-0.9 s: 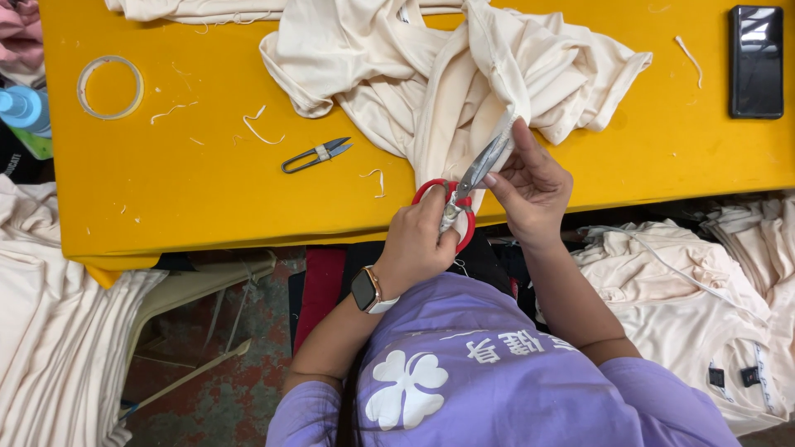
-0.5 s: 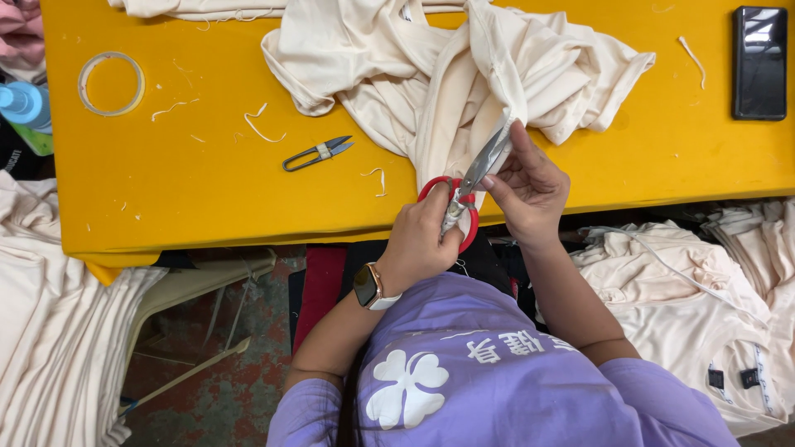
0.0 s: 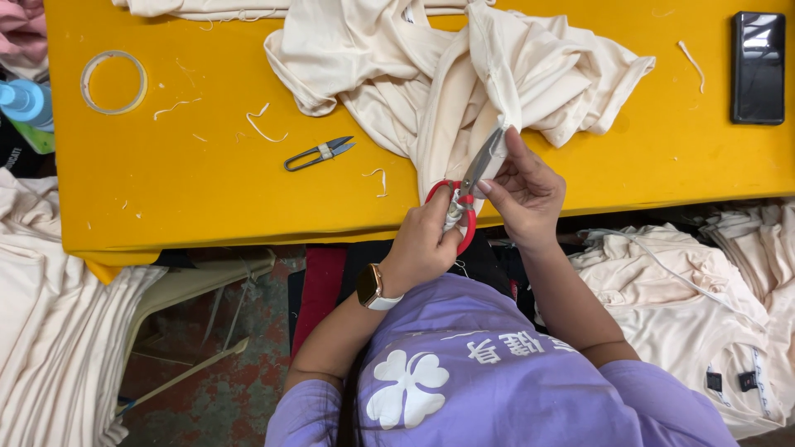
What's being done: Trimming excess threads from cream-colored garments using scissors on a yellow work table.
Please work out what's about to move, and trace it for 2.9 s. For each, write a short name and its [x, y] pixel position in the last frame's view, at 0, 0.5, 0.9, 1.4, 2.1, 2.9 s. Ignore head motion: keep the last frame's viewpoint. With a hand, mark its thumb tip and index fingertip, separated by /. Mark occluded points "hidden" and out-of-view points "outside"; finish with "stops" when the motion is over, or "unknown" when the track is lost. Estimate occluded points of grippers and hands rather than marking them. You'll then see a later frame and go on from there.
red-handled scissors: [467, 190] [427, 169] [406, 151] [422, 184] [413, 194] [426, 199]
left hand: [456, 228]/[461, 202] [466, 182]/[453, 155] [447, 159]/[430, 141] [453, 207]/[432, 189] [441, 218]/[424, 203] [442, 220]/[426, 203]
right hand: [481, 184]/[515, 134] [479, 182]/[511, 129] [471, 185]/[509, 122] [461, 144]/[468, 104] [452, 131]/[456, 105] [475, 155]/[503, 103]

